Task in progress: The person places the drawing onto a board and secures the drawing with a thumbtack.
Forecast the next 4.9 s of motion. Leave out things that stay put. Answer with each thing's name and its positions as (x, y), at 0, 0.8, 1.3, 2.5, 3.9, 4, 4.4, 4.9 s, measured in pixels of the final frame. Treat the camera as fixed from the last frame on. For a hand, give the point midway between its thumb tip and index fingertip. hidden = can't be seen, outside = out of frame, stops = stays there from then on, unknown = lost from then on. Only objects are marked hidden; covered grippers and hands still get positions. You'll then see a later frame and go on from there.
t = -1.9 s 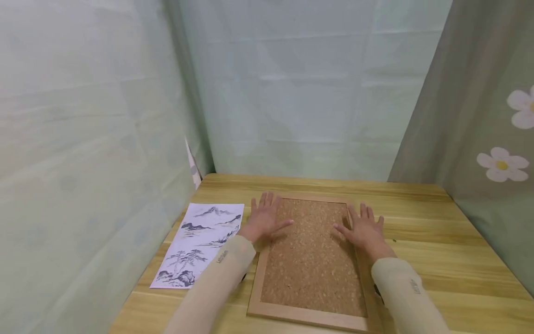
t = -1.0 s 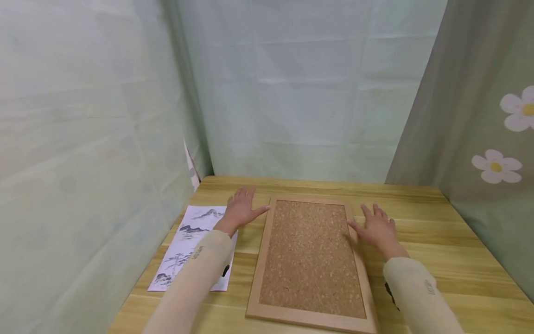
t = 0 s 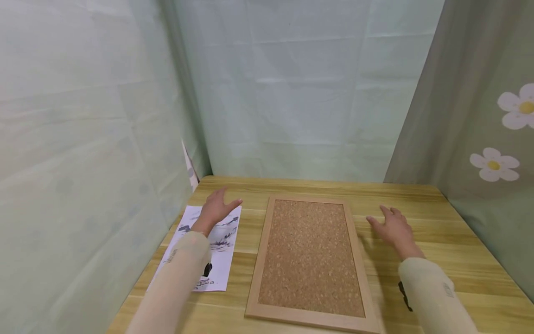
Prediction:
left hand: (223, 194) (193, 201) (178, 215) (168, 228) (169, 237) stops
right hand: (366, 212) (382, 215) (392, 221) (386, 238) stops

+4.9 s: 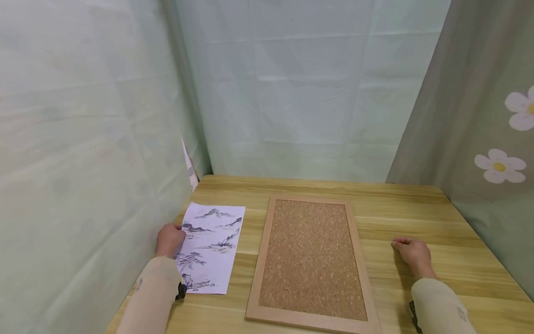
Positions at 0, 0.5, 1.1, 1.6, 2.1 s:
white paper with ink landscape drawing: (204, 246) (214, 243) (217, 217) (233, 205) (234, 206)
left hand: (170, 234) (176, 230) (176, 206) (192, 195) (192, 197)
right hand: (387, 242) (387, 243) (387, 243) (387, 243) (345, 216)

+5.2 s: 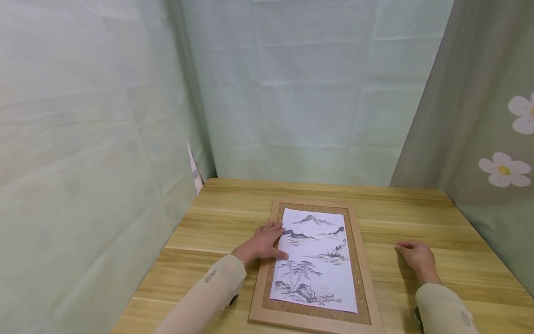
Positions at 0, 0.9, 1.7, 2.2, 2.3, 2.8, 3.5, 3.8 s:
small metal thumbtack: hidden hidden (391, 238) (382, 227) (379, 226) (364, 222) (340, 214) (332, 212)
right hand: (392, 247) (391, 246) (387, 239) (375, 228) (373, 226) (358, 221) (333, 213) (325, 213)

